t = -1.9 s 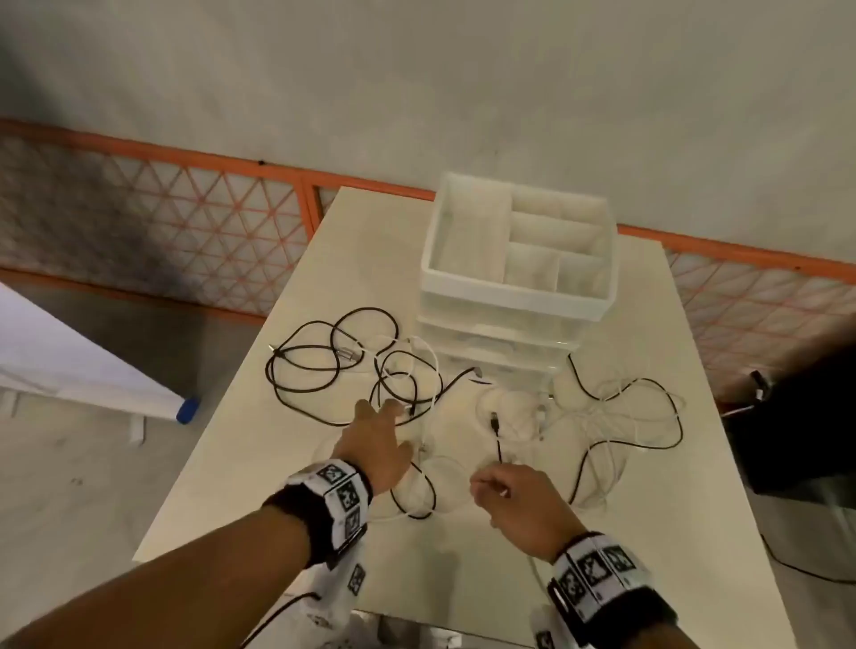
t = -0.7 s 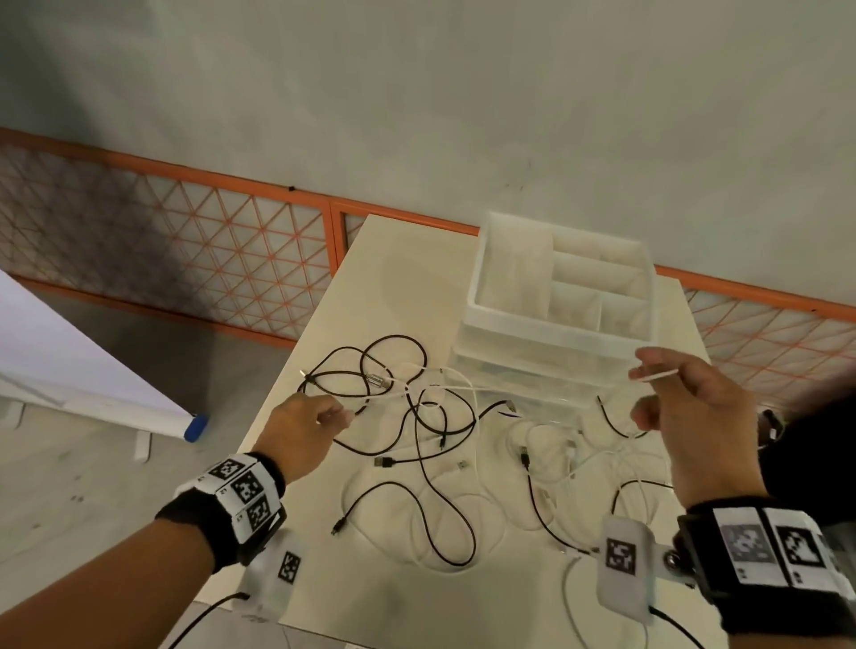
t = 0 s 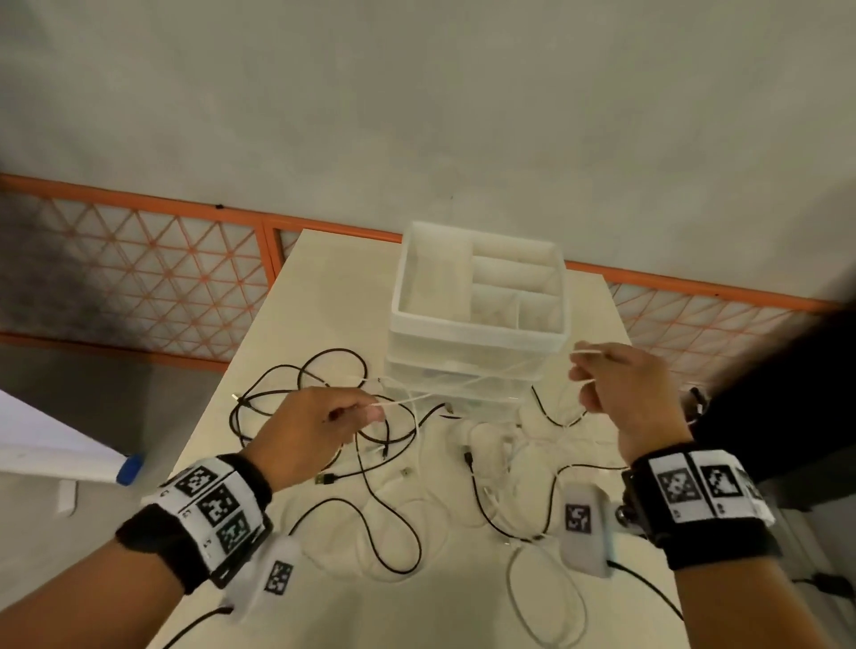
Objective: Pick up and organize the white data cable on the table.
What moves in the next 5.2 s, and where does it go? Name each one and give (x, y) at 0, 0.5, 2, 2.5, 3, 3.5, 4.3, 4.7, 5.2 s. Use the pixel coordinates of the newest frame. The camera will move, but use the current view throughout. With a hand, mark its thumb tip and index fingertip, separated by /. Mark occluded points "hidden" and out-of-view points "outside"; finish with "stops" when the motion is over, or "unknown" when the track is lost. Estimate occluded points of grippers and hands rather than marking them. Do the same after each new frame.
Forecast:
white data cables: (475, 381) (481, 417) (478, 377) (470, 400) (541, 389) (484, 450) (487, 411) (505, 385) (483, 343)
black data cable: (548, 515) (548, 515) (467, 390) (469, 354) (549, 272) (536, 392) (490, 386) (518, 387) (492, 366)
left hand: (379, 406)/(386, 423) (363, 436)/(369, 465) (391, 348)/(404, 373) (327, 325)/(344, 341) (468, 383)/(463, 347) (413, 451)/(392, 469) (497, 358)/(512, 380) (375, 425)/(393, 451) (337, 356)/(359, 362)
right hand: (578, 354)/(568, 357) (580, 425)/(588, 369) (525, 450)/(540, 476) (574, 394)/(573, 416) (603, 285)/(578, 323) (603, 319)/(603, 373) (472, 401)/(481, 418) (606, 327)/(610, 335) (611, 341)/(605, 370)

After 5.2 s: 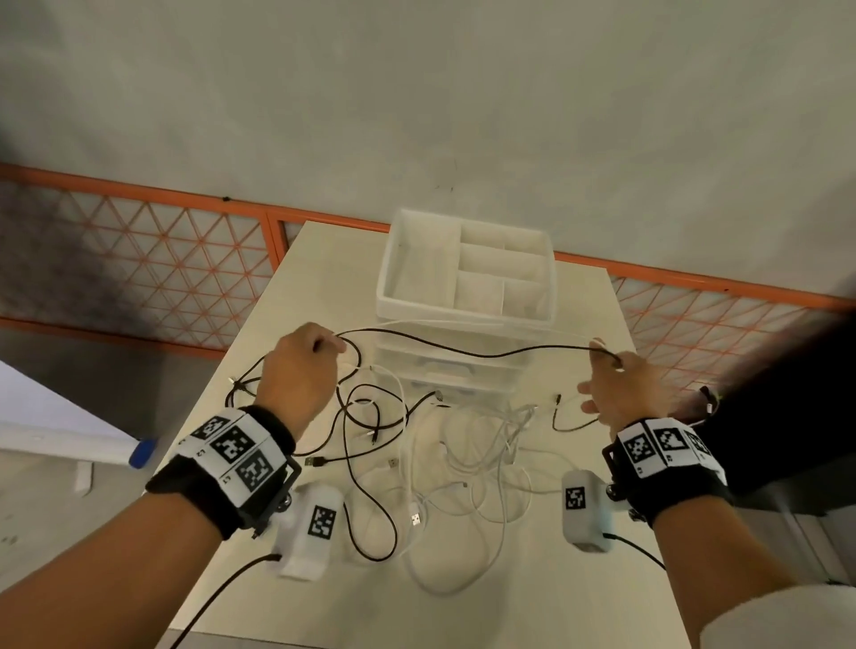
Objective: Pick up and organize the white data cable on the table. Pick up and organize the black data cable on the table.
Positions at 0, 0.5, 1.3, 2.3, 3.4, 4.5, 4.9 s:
white data cables: (468, 329) (466, 302) (467, 345) (470, 340) (474, 332) (479, 313) (461, 324)
black data cable: (481, 355) (499, 366) (468, 389) (463, 415) (448, 428) (437, 400) (433, 408)
left hand: (321, 339)/(344, 345) (329, 369)/(347, 377) (377, 327)/(388, 335) (469, 355)/(464, 361) (368, 388)/(383, 375) (331, 293)/(348, 312) (361, 345)/(377, 355)
right hand: (596, 329)/(592, 359) (602, 281)/(601, 283) (461, 423)/(471, 446) (488, 317)/(469, 328) (595, 258)/(567, 267) (593, 305)/(614, 301) (554, 350)/(563, 352)

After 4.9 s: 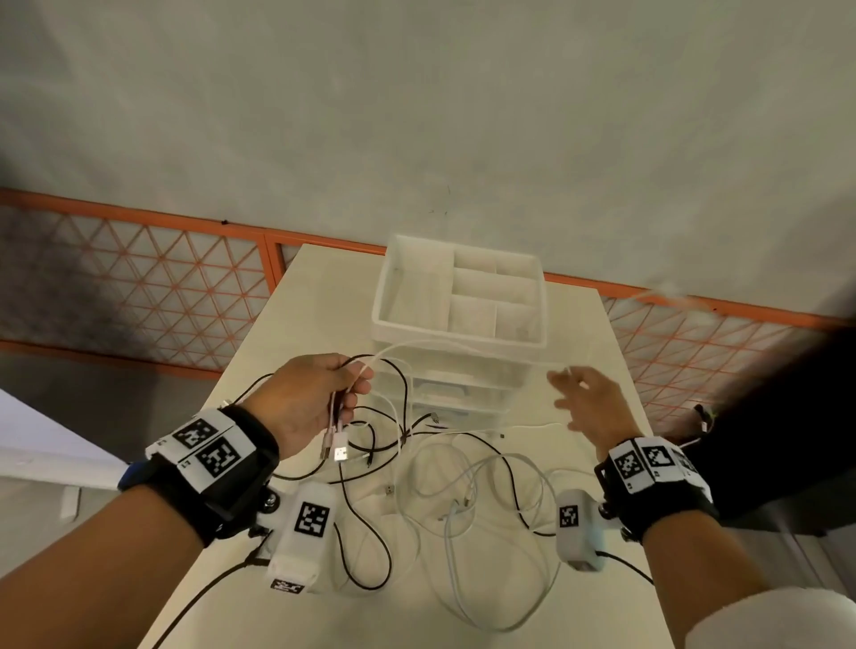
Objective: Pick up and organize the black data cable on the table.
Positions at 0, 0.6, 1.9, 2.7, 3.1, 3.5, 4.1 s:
white data cables: (455, 347) (460, 383) (477, 378) (465, 403) (463, 416) (462, 367) (481, 360)
black data cable: (428, 431) (460, 403) (510, 402) (471, 428) (443, 427) (436, 434) (461, 427)
left hand: (356, 368)/(373, 378) (450, 326)/(470, 349) (386, 404)/(381, 440) (425, 376)/(429, 398) (383, 338)/(393, 358) (387, 357)/(394, 376) (452, 390)/(453, 416)
right hand: (546, 372)/(556, 373) (444, 377)/(448, 368) (574, 336)/(571, 326) (505, 358)/(492, 370) (500, 387)/(497, 396) (533, 322)/(525, 328) (530, 304)/(515, 303)

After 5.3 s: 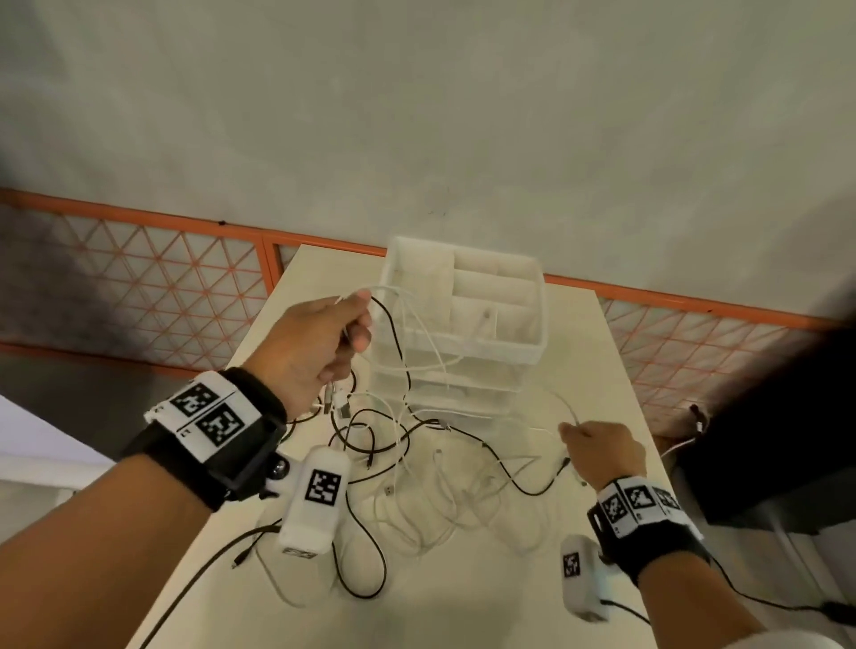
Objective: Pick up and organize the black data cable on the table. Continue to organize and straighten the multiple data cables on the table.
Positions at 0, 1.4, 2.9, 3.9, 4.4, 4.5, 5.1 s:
white data cables: (435, 361) (448, 373) (472, 421) (467, 389) (457, 440) (448, 413) (453, 390)
black data cable: (435, 423) (455, 431) (486, 422) (472, 431) (464, 436) (448, 439) (450, 424)
left hand: (365, 291)/(365, 322) (417, 367)/(428, 400) (375, 399)/(371, 439) (458, 374)/(457, 391) (391, 393)/(390, 408) (409, 380)/(411, 394) (420, 385)/(426, 401)
right hand: (563, 423)/(563, 447) (498, 338)/(494, 333) (547, 370)/(554, 345) (499, 350)/(488, 331) (571, 381)/(571, 317) (503, 402)/(491, 346) (480, 373)/(481, 401)

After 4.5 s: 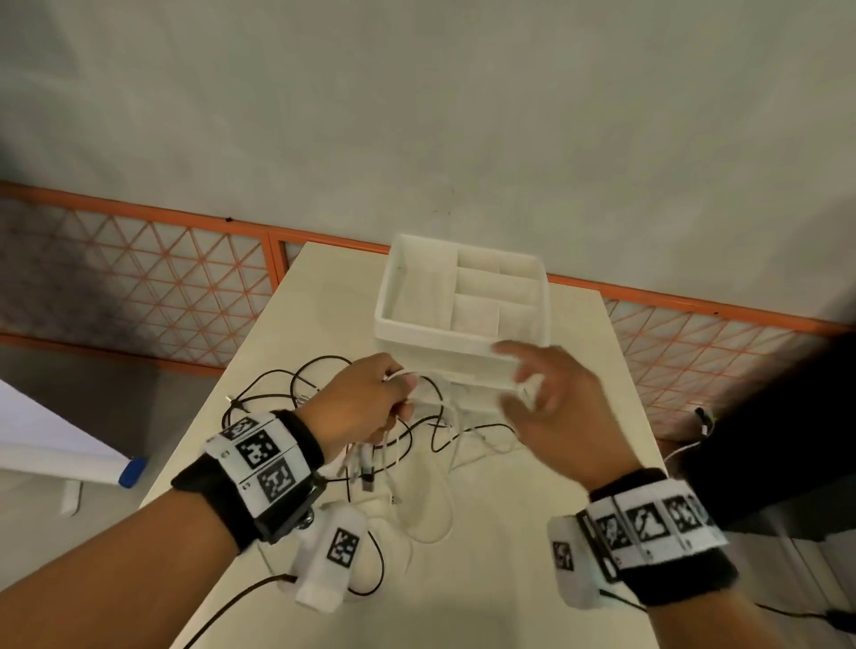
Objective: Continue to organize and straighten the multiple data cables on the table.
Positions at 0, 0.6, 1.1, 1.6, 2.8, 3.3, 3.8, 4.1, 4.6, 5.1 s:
white data cables: (448, 408) (454, 386) (464, 393) (480, 410) (449, 439) (436, 440) (438, 426) (431, 401) (437, 380) (445, 356)
black data cable: (448, 435) (450, 419) (454, 420) (486, 404) (474, 431) (455, 429) (462, 425) (459, 427) (445, 406) (437, 393)
left hand: (410, 375)/(412, 389) (420, 381)/(426, 396) (438, 359)/(445, 396) (398, 391)/(403, 413) (357, 443)/(374, 461) (371, 429)/(366, 456) (384, 417)/(380, 436) (379, 400)/(375, 420) (396, 363)/(407, 376) (380, 299)/(375, 318)
right hand: (504, 398)/(492, 343) (480, 369)/(482, 397) (471, 393)/(467, 356) (553, 400)/(551, 411) (444, 497)/(442, 482) (432, 533)/(424, 522) (413, 469)/(411, 475) (488, 342)/(486, 365) (487, 331)/(483, 366) (519, 421)/(530, 450)

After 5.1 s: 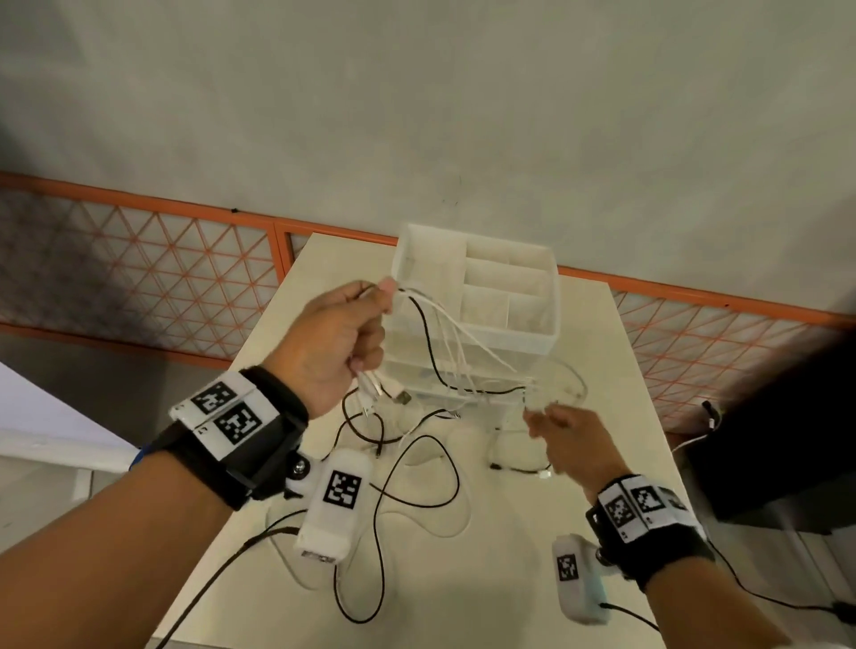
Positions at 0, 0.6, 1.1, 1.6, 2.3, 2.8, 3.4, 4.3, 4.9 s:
white data cables: (455, 348) (464, 341) (464, 345) (504, 371) (465, 330) (471, 321) (466, 362) (453, 396) (431, 385)
black data cable: (448, 384) (450, 398) (457, 401) (503, 419) (451, 392) (454, 401) (457, 382) (466, 390) (458, 384)
black USB cable: (395, 498) (395, 498) (395, 498) (395, 498) (395, 498) (395, 498) (395, 498) (450, 524) (446, 510)
left hand: (390, 289)/(386, 309) (362, 315)/(365, 342) (393, 331)/(384, 357) (459, 362)/(458, 377) (359, 312)/(374, 322) (359, 289)/(373, 326) (450, 320)/(451, 365) (363, 363)/(368, 391) (358, 344)/(360, 368)
right hand: (528, 413)/(540, 442) (628, 278)/(603, 290) (606, 274)/(567, 287) (589, 229)/(542, 235) (604, 288)/(593, 275) (668, 232)/(655, 227) (436, 397)/(438, 353) (524, 512)/(522, 483) (526, 414)/(512, 410)

